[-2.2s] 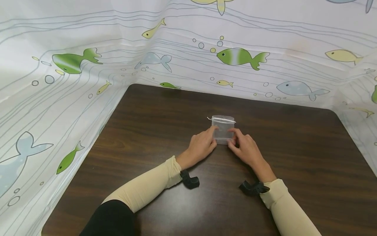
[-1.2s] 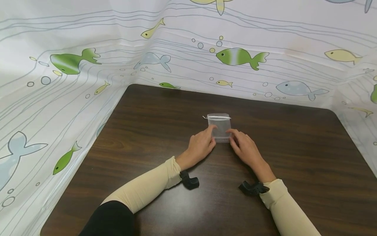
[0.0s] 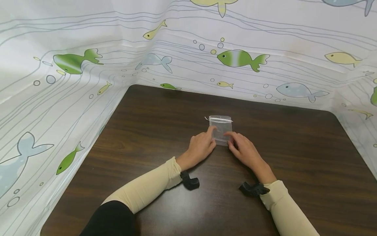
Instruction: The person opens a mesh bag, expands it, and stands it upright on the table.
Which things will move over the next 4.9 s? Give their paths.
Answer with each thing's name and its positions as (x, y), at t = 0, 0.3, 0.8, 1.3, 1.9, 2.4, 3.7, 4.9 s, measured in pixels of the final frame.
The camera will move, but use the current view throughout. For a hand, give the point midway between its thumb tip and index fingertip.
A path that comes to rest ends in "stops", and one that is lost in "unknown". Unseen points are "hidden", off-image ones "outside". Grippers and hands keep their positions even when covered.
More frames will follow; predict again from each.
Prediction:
right hand: (224, 139) (225, 137) (227, 138) (228, 137) (229, 138) (229, 138) (229, 139) (230, 133)

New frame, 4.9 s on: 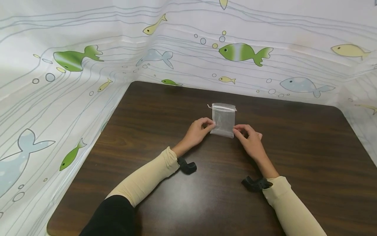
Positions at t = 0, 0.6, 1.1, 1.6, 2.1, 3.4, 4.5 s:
right hand: (232, 129) (234, 131) (232, 132) (235, 134) (234, 132) (231, 136) (230, 137)

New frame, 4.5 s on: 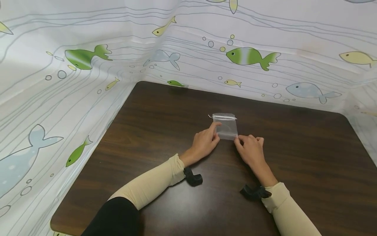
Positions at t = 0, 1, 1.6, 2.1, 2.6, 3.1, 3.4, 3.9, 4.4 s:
sheer white mesh drawstring bag: (225, 127) (226, 128) (226, 126) (225, 126) (231, 121) (229, 125) (228, 127) (228, 129) (228, 131)
right hand: (234, 140) (235, 145) (235, 143) (234, 133) (236, 132) (235, 135) (235, 137) stops

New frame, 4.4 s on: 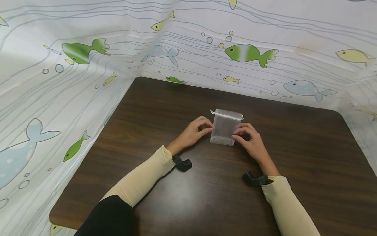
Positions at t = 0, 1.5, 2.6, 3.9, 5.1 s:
left hand: (210, 129) (214, 126) (219, 127) (216, 124) (214, 124)
right hand: (232, 136) (231, 131) (240, 123) (235, 127) (233, 128)

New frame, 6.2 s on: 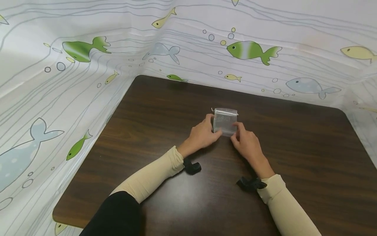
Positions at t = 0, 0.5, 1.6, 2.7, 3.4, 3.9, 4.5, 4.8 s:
sheer white mesh drawstring bag: (225, 122) (224, 124) (227, 121) (230, 123) (230, 125) (227, 130) (233, 125) (230, 129)
left hand: (214, 122) (209, 123) (214, 120) (216, 123) (222, 115) (222, 125) stops

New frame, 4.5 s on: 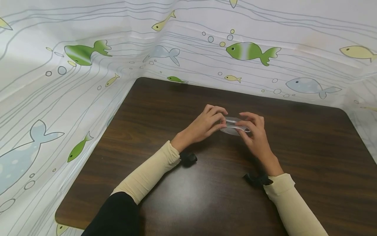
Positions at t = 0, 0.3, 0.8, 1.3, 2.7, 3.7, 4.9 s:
sheer white mesh drawstring bag: (233, 126) (230, 130) (231, 130) (235, 121) (232, 125) (225, 116) (228, 120)
left hand: (222, 127) (221, 124) (222, 120) (218, 118) (218, 128) (216, 123) (215, 122)
right hand: (234, 128) (234, 134) (239, 128) (240, 124) (242, 120) (234, 125) (234, 132)

